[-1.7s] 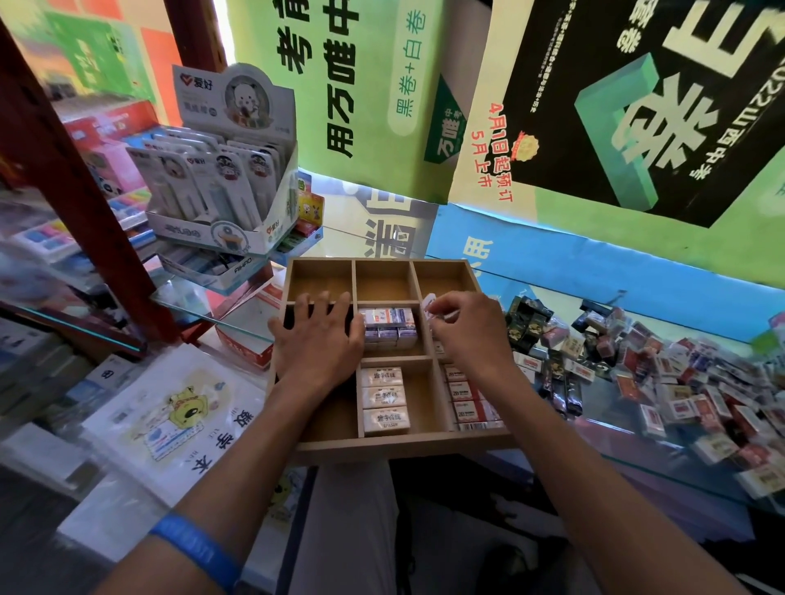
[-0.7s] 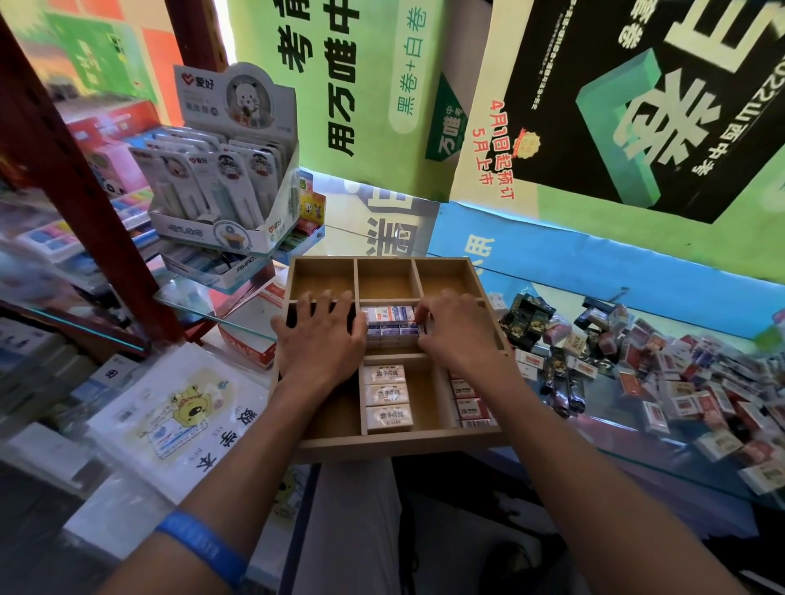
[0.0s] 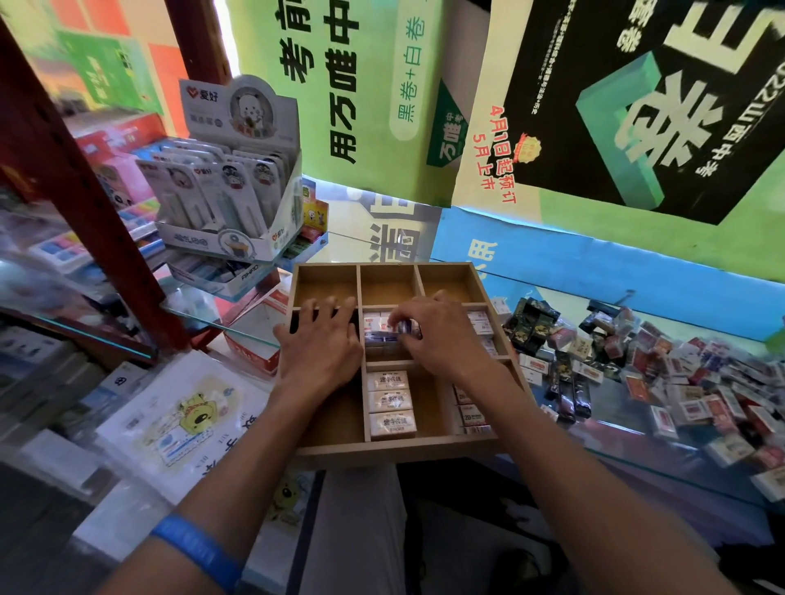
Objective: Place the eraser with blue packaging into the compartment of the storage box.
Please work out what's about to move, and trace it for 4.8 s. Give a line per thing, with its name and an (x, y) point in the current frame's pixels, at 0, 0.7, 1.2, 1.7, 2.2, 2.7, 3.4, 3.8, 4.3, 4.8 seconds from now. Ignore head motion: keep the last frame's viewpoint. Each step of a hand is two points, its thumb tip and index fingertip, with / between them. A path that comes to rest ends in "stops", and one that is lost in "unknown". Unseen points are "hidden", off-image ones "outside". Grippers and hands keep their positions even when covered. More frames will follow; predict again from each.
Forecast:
small white wrapped eraser: (534, 364) (534, 364) (534, 364) (534, 364) (534, 364) (535, 368) (528, 338) (454, 343) stops
right hand: (398, 333)/(388, 317) (393, 348)/(382, 353) (396, 361)/(381, 359) (568, 352)/(560, 344) (534, 378)/(538, 370) (531, 380)/(544, 355) (517, 347)/(536, 337) (450, 337)/(464, 324) (451, 326)/(449, 323) (497, 305)/(494, 284)

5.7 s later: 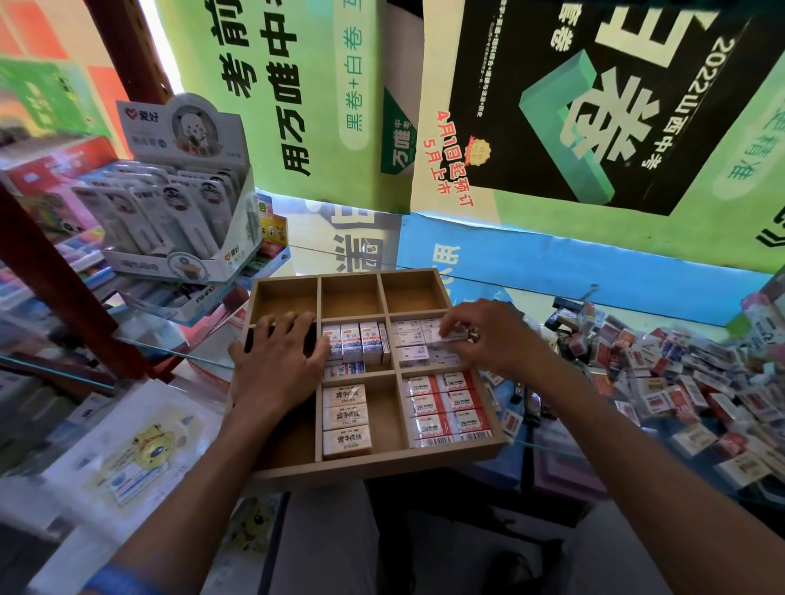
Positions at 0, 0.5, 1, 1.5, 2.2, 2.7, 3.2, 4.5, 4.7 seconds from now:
small white wrapped eraser: (454, 334) (444, 347) stops
small eraser with barcode: (510, 423) (510, 423) (510, 423) (511, 425) (420, 286) (396, 291) stops
small eraser with barcode: hidden hidden hidden hidden (498, 371) (498, 371) (498, 371) (498, 371) (510, 409)
right hand: (444, 346)/(439, 336) (435, 352)/(425, 332) (433, 348)/(429, 340) (530, 444)/(504, 429) (417, 294)/(416, 284) (398, 290)/(392, 286) (457, 300)/(441, 301) (496, 378)/(504, 386) (507, 419)/(514, 409)

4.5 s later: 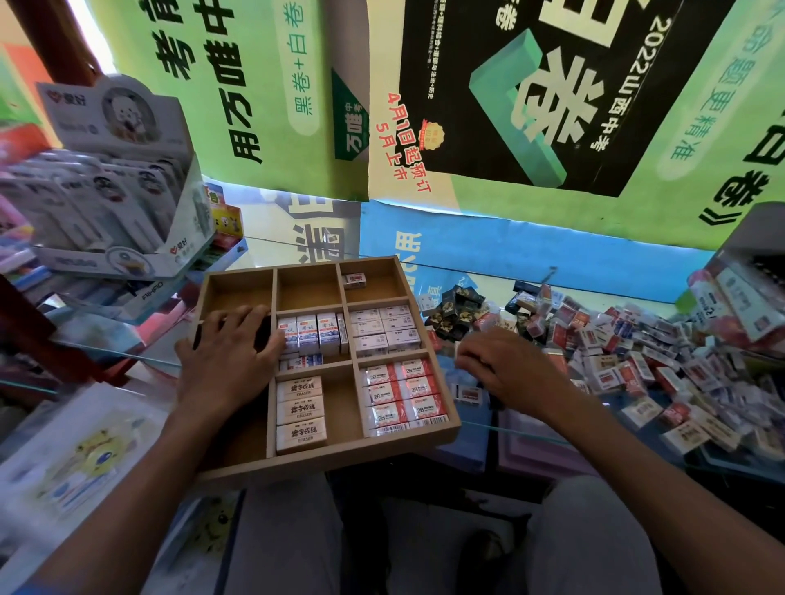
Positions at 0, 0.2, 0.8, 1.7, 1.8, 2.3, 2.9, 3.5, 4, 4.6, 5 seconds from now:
small eraser with barcode: (466, 394) (467, 393) (388, 283) (376, 276) stops
small eraser with barcode: (459, 354) (459, 354) (459, 354) (459, 354) (459, 354) (456, 355) (456, 354) (421, 288) (357, 284) stops
right hand: (451, 363)/(461, 371) (463, 403)/(471, 393) (389, 287)/(387, 277) (434, 293)/(429, 292) (462, 330)/(452, 321) (441, 365)/(446, 335) (468, 333)/(466, 341) (418, 296)/(416, 288) (354, 286)/(353, 282) (427, 343)/(417, 323) (439, 335)/(438, 331)

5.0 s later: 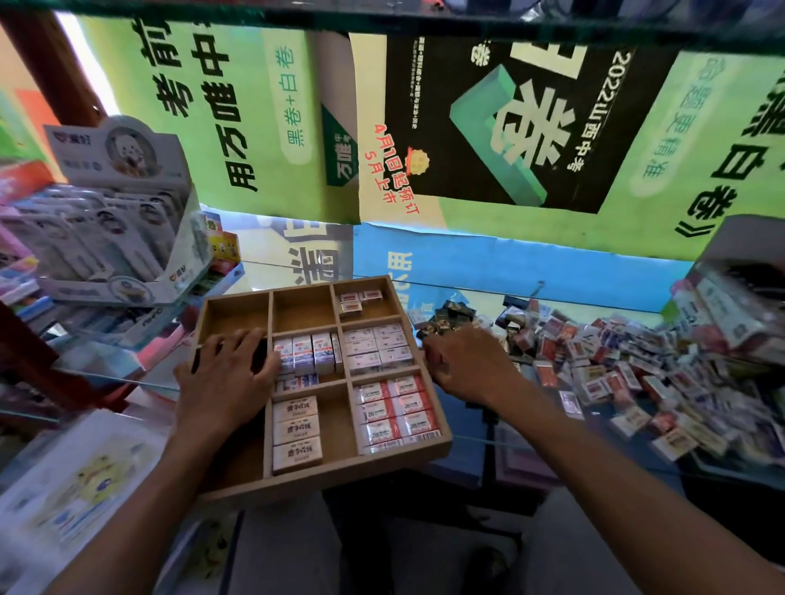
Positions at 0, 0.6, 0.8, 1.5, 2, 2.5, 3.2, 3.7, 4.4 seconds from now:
red and white eraser: (435, 356) (434, 351) (407, 386) (383, 434) stops
small eraser with barcode: hidden hidden hidden (504, 369) (516, 371) (408, 300) (374, 303) stops
right hand: (431, 352)/(431, 347) (435, 365)/(436, 350) (407, 391)/(409, 380) (392, 412)/(385, 412) (510, 380)/(509, 371) (406, 306)/(401, 286) (370, 308)/(370, 296) (364, 302)/(359, 303) (449, 325)/(455, 318)

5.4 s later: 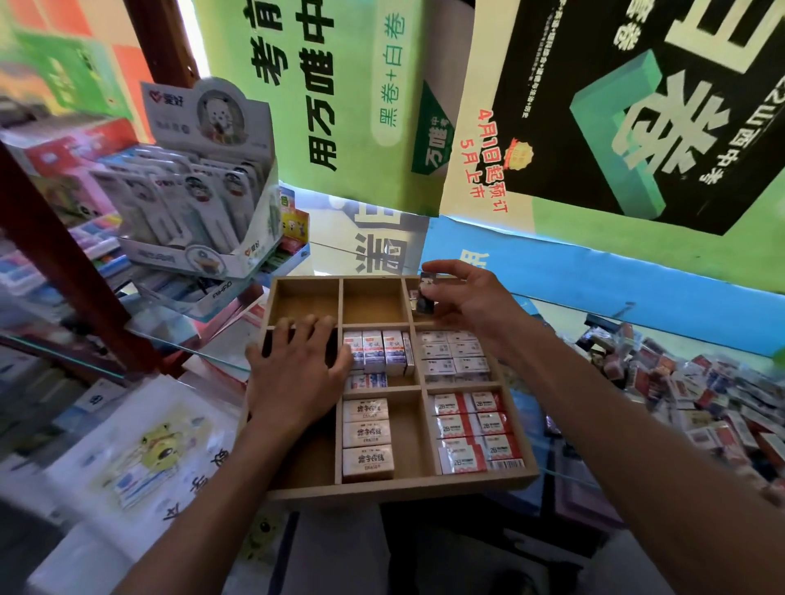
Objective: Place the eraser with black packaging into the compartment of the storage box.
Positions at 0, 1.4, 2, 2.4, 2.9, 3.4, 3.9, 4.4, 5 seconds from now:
black wrapped eraser: (426, 294) (350, 305) stops
black wrapped eraser: hidden hidden (516, 345) (418, 294) (366, 303) stops
black wrapped eraser: (552, 418) (552, 418) (552, 418) (552, 418) (552, 418) (552, 418) (552, 418) (551, 418) (396, 291)
left hand: (345, 343)/(330, 314) (345, 344)/(329, 314) (345, 344)/(329, 312) (346, 345)/(330, 314) (345, 347)/(329, 317) (345, 346)/(330, 319) (547, 422)/(547, 383) (569, 446)/(572, 398) (422, 296)/(407, 289)
right hand: (421, 292)/(419, 275) (464, 293)/(449, 279) (501, 357)/(508, 347) (410, 310)/(417, 291) (357, 310)/(359, 297) (505, 335)/(491, 327) (619, 448)/(596, 427) (610, 468)/(593, 428) (598, 458)/(590, 422)

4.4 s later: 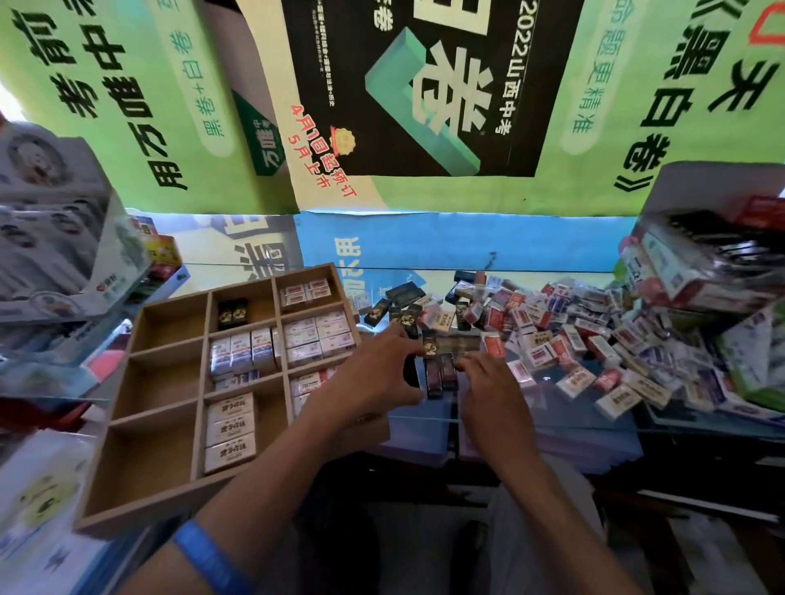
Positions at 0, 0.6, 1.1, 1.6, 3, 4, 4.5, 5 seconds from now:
black wrapped eraser: (412, 372) (252, 291) (257, 299) (252, 308) hidden hidden (253, 309) (253, 309)
black wrapped eraser: (449, 373) (449, 373) (449, 373) (449, 373) (247, 295) (260, 300) (230, 281) (244, 287)
left hand: (426, 391)/(429, 349) (276, 290)/(265, 287) (266, 317)/(260, 305) (245, 319)/(254, 309) (261, 310)/(248, 291) (264, 313)/(262, 295) (239, 291)/(235, 274) (246, 292)/(235, 288)
right hand: (478, 402)/(460, 371) (467, 396)/(457, 367) (466, 397)/(457, 366) (468, 394)/(457, 365) (445, 379)/(452, 348) (446, 379)/(454, 354) stops

